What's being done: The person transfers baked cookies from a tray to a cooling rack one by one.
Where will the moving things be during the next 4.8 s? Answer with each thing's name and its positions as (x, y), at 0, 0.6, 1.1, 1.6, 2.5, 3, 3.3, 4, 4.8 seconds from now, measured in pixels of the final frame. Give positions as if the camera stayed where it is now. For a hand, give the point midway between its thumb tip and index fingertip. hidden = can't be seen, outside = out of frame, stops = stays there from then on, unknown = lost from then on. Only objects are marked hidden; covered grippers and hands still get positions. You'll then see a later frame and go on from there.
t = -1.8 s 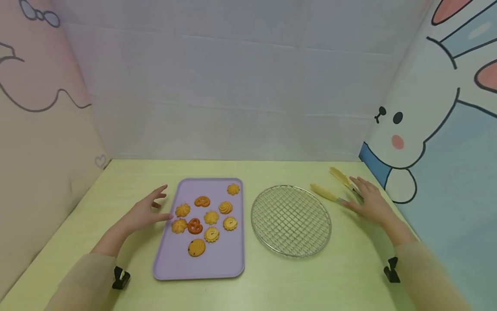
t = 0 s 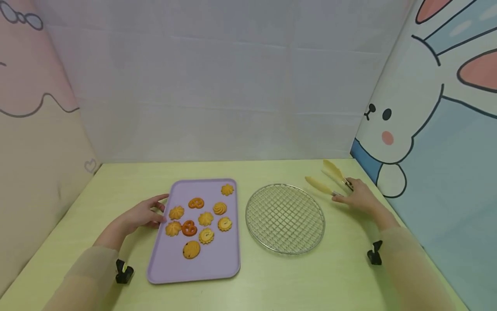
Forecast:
yellow-tipped metal tongs: (341, 188) (338, 181) (332, 178) (316, 181) (274, 205) (258, 215) (248, 222) (241, 222) (237, 221)
right hand: (339, 188) (332, 185) (325, 178) (310, 184) (270, 208) (255, 218) (245, 224) (238, 225) (235, 224)

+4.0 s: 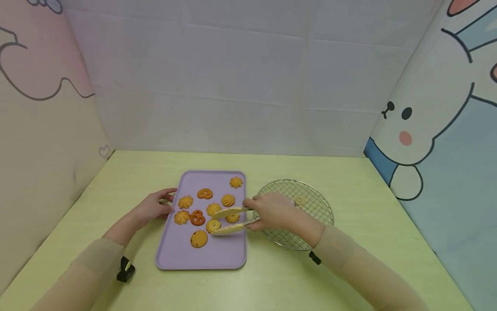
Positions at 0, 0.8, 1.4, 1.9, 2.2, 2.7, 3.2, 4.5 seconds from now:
yellow-tipped metal tongs: (249, 216) (245, 215) (249, 214) (263, 208) (277, 202) (297, 193) (309, 195) (312, 192)
round scalloped ring cookie: (214, 225) (213, 223) (216, 224) (229, 216) (239, 207) (259, 195) (274, 194) (282, 188)
right hand: (246, 219) (242, 218) (247, 218) (261, 211) (274, 205) (296, 196) (309, 197) (311, 195)

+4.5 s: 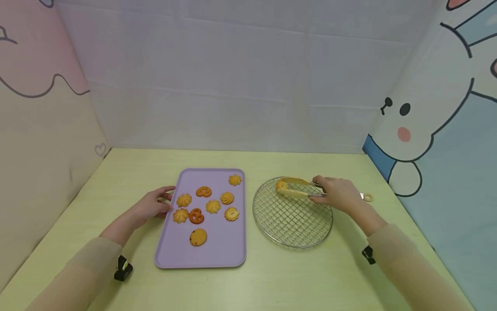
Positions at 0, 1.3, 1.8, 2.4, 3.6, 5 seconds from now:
yellow-tipped metal tongs: (312, 189) (309, 187) (297, 188) (280, 197) (262, 209) (262, 208)
right hand: (311, 192) (307, 191) (296, 191) (278, 200) (261, 211) (261, 212)

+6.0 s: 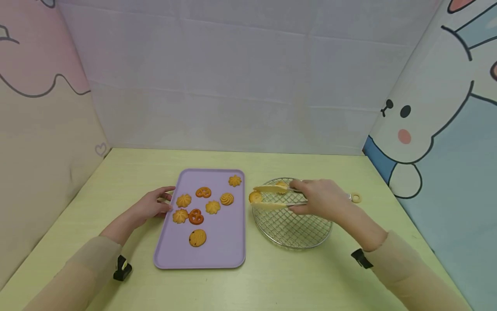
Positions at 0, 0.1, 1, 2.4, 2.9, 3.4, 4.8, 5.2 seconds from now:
yellow-tipped metal tongs: (290, 197) (293, 196) (301, 194) (298, 195) (300, 192) (300, 192) (277, 201) (266, 204)
round scalloped ring cookie: (256, 198) (258, 197) (269, 193) stops
right hand: (289, 201) (292, 200) (301, 197) (298, 197) (300, 195) (300, 195) (275, 204) (264, 206)

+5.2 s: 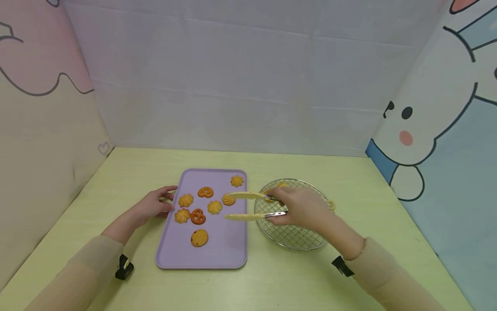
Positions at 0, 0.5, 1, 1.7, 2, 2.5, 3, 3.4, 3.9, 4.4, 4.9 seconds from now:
yellow-tipped metal tongs: (268, 206) (254, 218) (241, 228) (231, 230) (231, 231) (230, 231) (232, 228) (238, 220) (254, 208) (271, 203) (284, 203)
round chocolate chip cookie: (200, 238) (200, 238) (200, 238) (200, 238) (200, 238) (199, 238) (200, 236) (203, 226) (218, 214) (235, 207) (248, 205)
right hand: (266, 208) (251, 220) (239, 230) (229, 232) (229, 232) (228, 233) (230, 231) (237, 223) (252, 212) (270, 205) (283, 205)

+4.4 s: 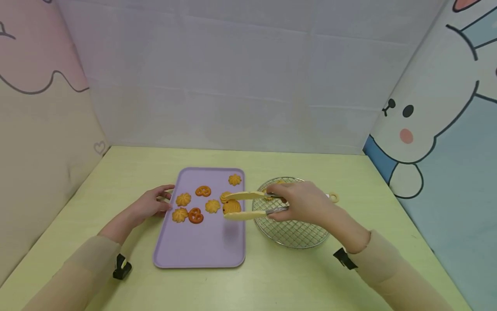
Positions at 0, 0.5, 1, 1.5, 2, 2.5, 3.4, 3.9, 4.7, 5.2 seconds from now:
yellow-tipped metal tongs: (268, 204) (282, 204) (294, 205) (296, 207) (296, 207) (296, 208) (293, 202) (289, 194) (274, 181) (265, 177)
round chocolate chip cookie: (232, 208) (245, 207) (259, 207) (262, 208) stops
right hand: (267, 206) (280, 206) (292, 208) (294, 210) (294, 210) (294, 210) (292, 204) (286, 197) (272, 184) (264, 179)

